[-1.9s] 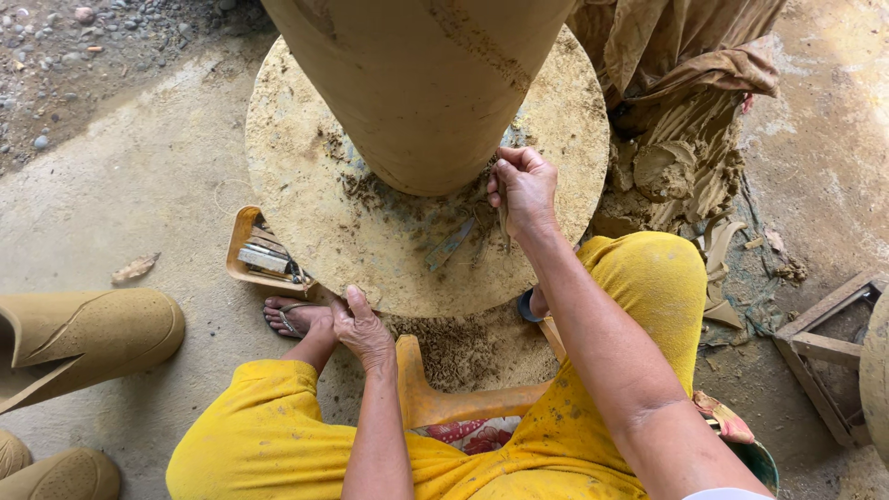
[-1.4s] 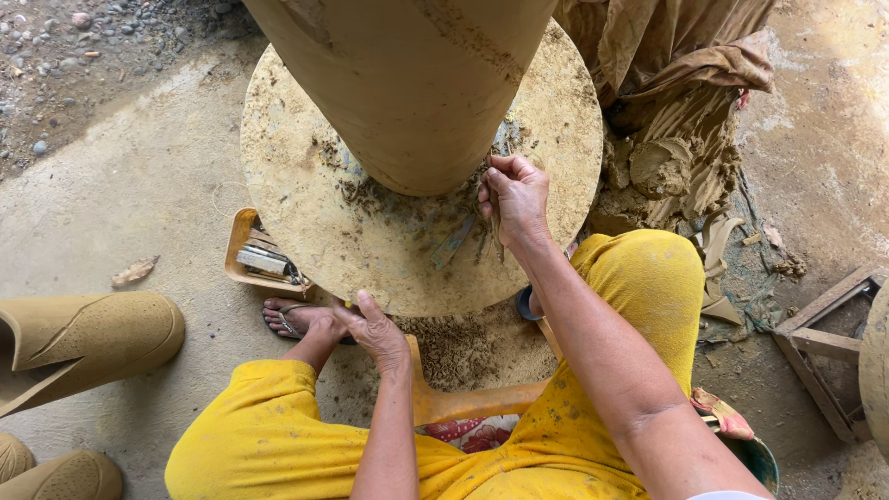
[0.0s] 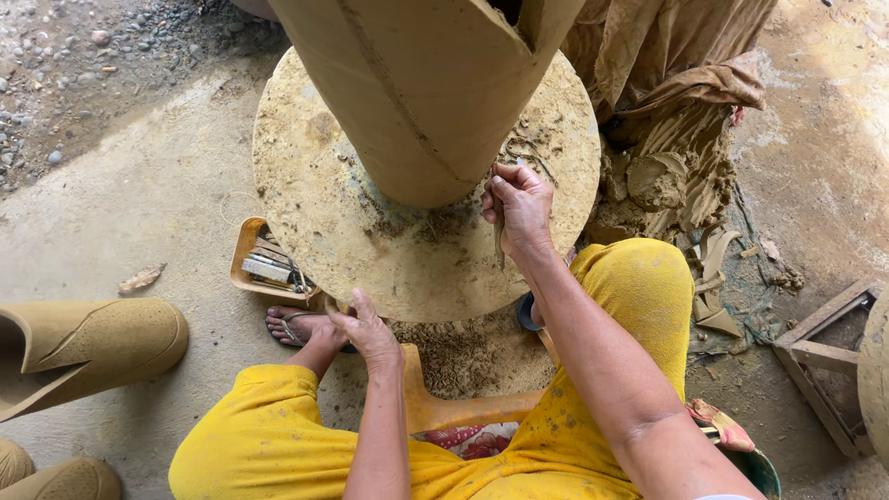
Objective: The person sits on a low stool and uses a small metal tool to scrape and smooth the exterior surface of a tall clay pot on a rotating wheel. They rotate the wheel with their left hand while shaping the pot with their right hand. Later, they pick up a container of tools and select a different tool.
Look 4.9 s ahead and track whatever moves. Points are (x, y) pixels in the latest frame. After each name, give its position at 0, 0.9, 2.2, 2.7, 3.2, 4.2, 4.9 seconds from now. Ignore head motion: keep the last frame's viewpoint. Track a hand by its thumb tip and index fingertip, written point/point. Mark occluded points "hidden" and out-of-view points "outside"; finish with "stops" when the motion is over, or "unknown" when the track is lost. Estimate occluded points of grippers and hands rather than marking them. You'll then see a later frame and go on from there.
tall clay pot with notched rim: (424, 76) (430, 71) (428, 32) (415, 76) stops
wooden-handled wire scraping tool: (499, 222) (501, 225) (544, 340) (519, 346) (533, 302) (396, 241) (396, 241)
orange plastic tool container: (271, 262) (271, 262) (271, 262) (271, 262) (271, 262) (271, 262) (248, 248)
bunch of pottery tools with square metal tube: (267, 267) (267, 267) (267, 267) (267, 267) (267, 267) (267, 267) (245, 257)
left hand: (354, 287)/(323, 295) (414, 303)/(384, 305) (398, 314)/(381, 297) (524, 360)/(523, 361) (412, 342)/(398, 320) (271, 290)/(290, 292) (272, 268)/(281, 272)
right hand: (493, 173)/(489, 166) (498, 175)/(494, 168) (532, 307)/(519, 275) (514, 313)/(508, 302) (518, 292)/(516, 281) (461, 252)/(461, 223) (436, 250)/(448, 222)

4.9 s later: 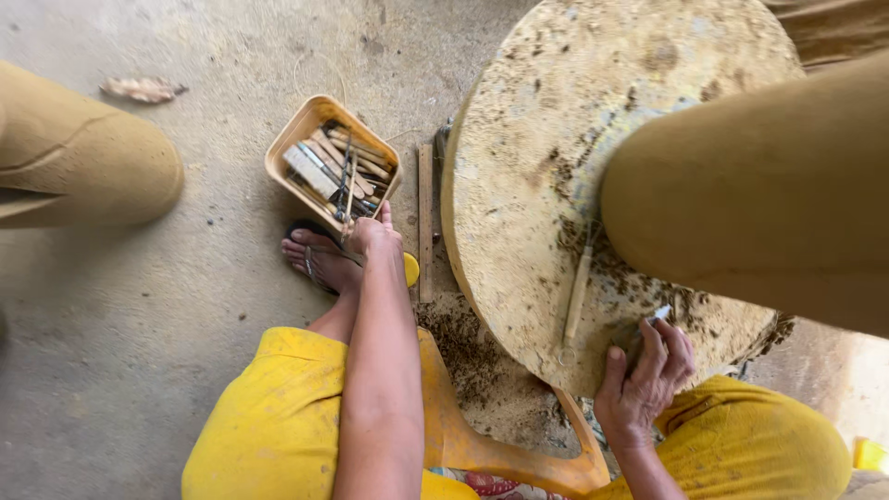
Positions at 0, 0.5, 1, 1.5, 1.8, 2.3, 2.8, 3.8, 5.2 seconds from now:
orange plastic tool container: (333, 164) (250, 207) outside outside outside outside outside stops
bunch of pottery tools with square metal tube: (320, 169) (189, 171) outside outside outside outside outside outside outside
left hand: (356, 208)/(356, 212) (288, 375)/(266, 326) outside outside outside outside outside outside outside
right hand: (615, 344)/(643, 322) (662, 381)/(686, 351) outside outside outside outside outside outside outside

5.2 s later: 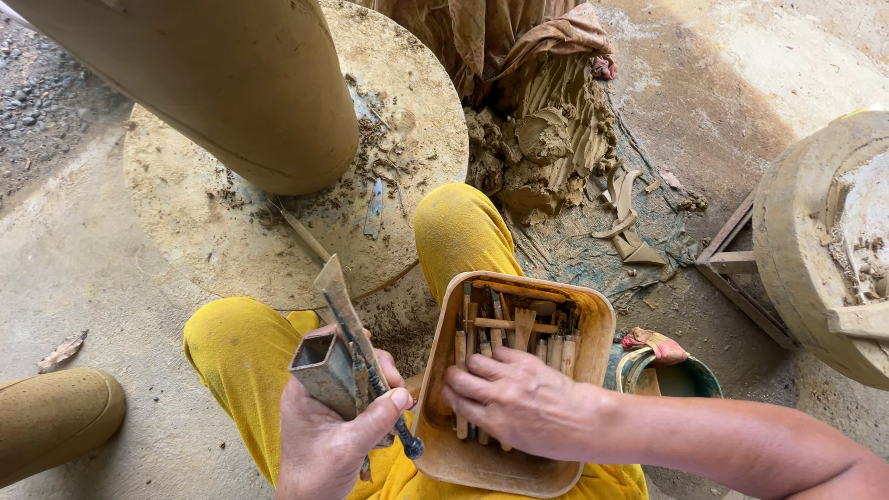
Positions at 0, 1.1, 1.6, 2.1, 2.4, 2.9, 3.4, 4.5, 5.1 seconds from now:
bunch of pottery tools with square metal tube: (344, 367) (353, 375) (331, 394) (433, 405) (419, 402) (404, 404) (398, 399) (467, 387) (476, 385)
left hand: (402, 398)/(366, 345) (408, 402)/(373, 345) (390, 426)/(352, 365) (457, 442)/(459, 365) (441, 423)/(441, 351) (425, 425)/(423, 353) (423, 421)/(418, 352) (490, 426)/(489, 364) (497, 407)/(494, 337)
right hand: (482, 416)/(448, 386) (536, 410)/(496, 396) (561, 393)/(547, 361) (556, 430)/(548, 408) (551, 427)/(519, 396) (522, 422)/(496, 400) (540, 396)/(515, 384) (561, 353)/(549, 322) (587, 368)/(588, 335)

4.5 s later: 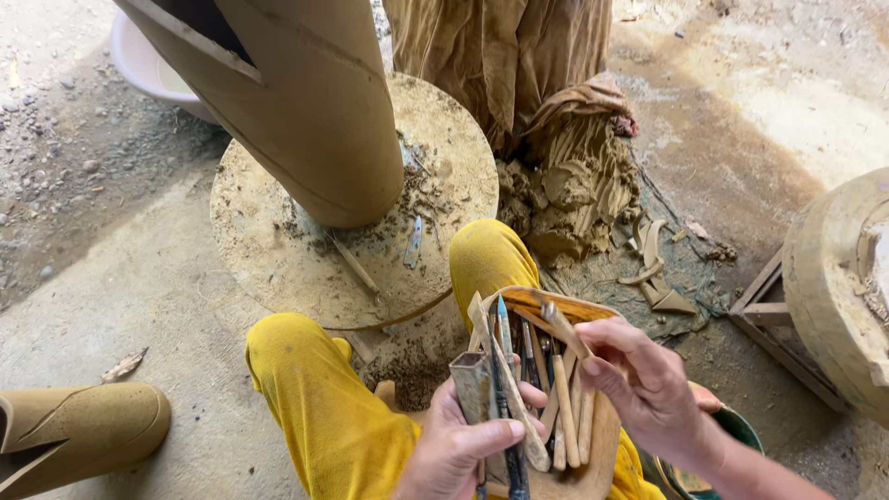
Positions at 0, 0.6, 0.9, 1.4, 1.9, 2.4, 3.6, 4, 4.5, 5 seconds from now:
bunch of pottery tools with square metal tube: (496, 393) (504, 392) (510, 392) (465, 350) (462, 357) (460, 346) (446, 364) (478, 357) (450, 371) (440, 372)
left hand: (516, 428)/(516, 375) (523, 410)/(521, 351) (525, 404)/(524, 354) (481, 346)/(472, 313) (480, 349)/(472, 316) (476, 343)/(472, 311) (472, 362)/(471, 336) (508, 354)/(505, 335) (469, 362)/(464, 342) (459, 364)/(447, 341)
right hand: (583, 369)/(572, 338) (608, 383)/(608, 352) (613, 400)/(626, 377) (595, 399)/(555, 388) (601, 436)/(576, 419) (610, 339)/(595, 299) (564, 377)/(561, 373) (521, 352)/(503, 324) (563, 460)/(544, 428) (559, 484)/(551, 454)

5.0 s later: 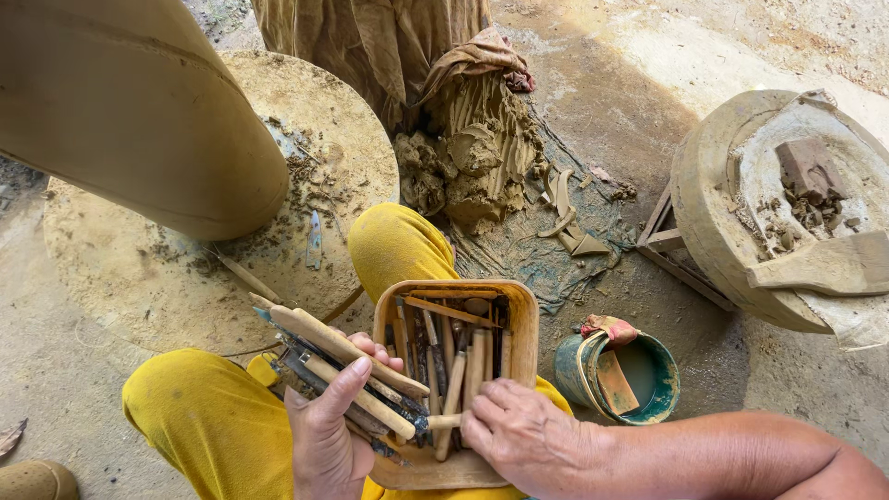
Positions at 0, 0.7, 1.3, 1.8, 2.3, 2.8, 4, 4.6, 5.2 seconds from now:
orange plastic tool container: (451, 383) (451, 383) (451, 383) (451, 383) (451, 383) (451, 383) (462, 371) outside (115, 385)
bunch of pottery tools with square metal tube: (347, 376) (344, 377) (348, 374) (350, 374) (355, 373) (405, 387) (454, 375) (39, 441) (123, 383)
pale wooden-handled carving tool with metal tip: hidden hidden (507, 339) (519, 344) (507, 349) (518, 298) (600, 260) (514, 221) (456, 194)
left hand: (366, 363)/(351, 341) (364, 365)/(343, 339) (366, 364)/(346, 337) (369, 362)/(359, 339) (374, 364)/(367, 343) (425, 390)/(423, 348) (413, 360)/(380, 329) outside (125, 420)/(100, 430)
right hand: (493, 450)/(483, 423) (502, 441)/(505, 409) (492, 447)/(503, 396) (529, 449)/(516, 411) (524, 406)/(522, 394) (551, 278)/(537, 268) (633, 245)/(620, 245) unknown

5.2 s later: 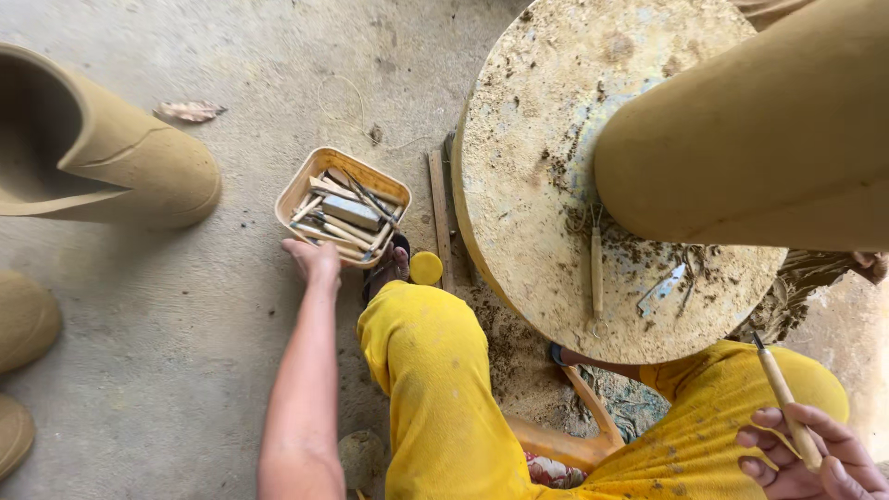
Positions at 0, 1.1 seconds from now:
orange plastic tool container: (343, 207) (552, 391)
bunch of pottery tools with square metal tube: (349, 211) (550, 397)
pale wooden-handled carving tool with metal tip: (785, 400) (686, 490)
left hand: (325, 242)/(300, 228) (496, 450)/(513, 451)
right hand: (829, 454)/(799, 413) outside

